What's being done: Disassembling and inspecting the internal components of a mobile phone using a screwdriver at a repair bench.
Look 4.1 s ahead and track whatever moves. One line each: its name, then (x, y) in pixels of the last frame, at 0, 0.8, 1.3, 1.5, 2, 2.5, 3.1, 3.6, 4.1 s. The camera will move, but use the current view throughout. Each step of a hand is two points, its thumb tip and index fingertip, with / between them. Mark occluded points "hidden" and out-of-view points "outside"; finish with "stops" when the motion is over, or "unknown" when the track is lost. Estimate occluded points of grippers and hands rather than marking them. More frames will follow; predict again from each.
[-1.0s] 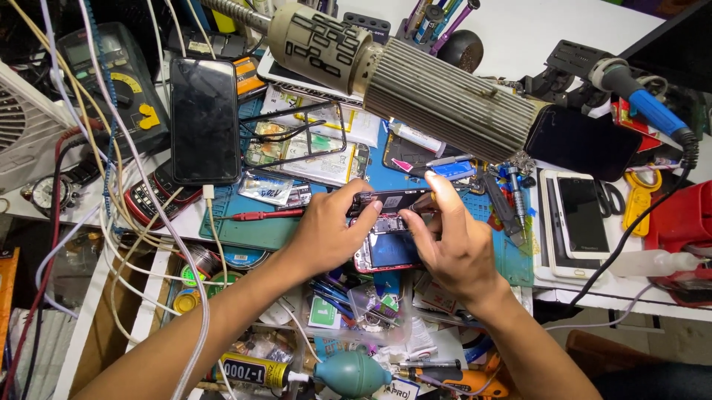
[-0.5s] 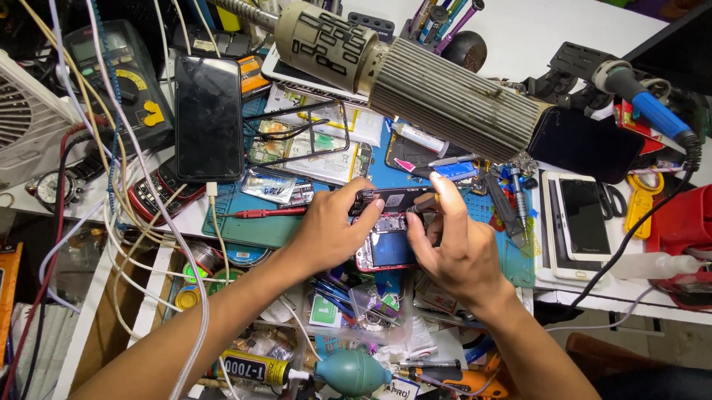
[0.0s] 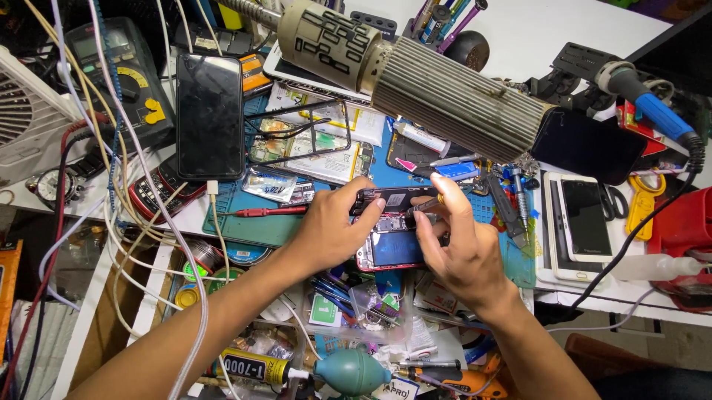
thin metal hand tool: (425, 207) (422, 208) (422, 208) (423, 208) (423, 208) hidden hidden hidden (457, 210)
right hand: (419, 213)/(431, 176) (411, 212)/(426, 179) (414, 213)/(419, 183) (411, 208)/(424, 181) (411, 210)/(423, 180) (417, 212)/(425, 182) (411, 212)/(420, 183) (412, 209)/(425, 180) (441, 214)/(474, 181)

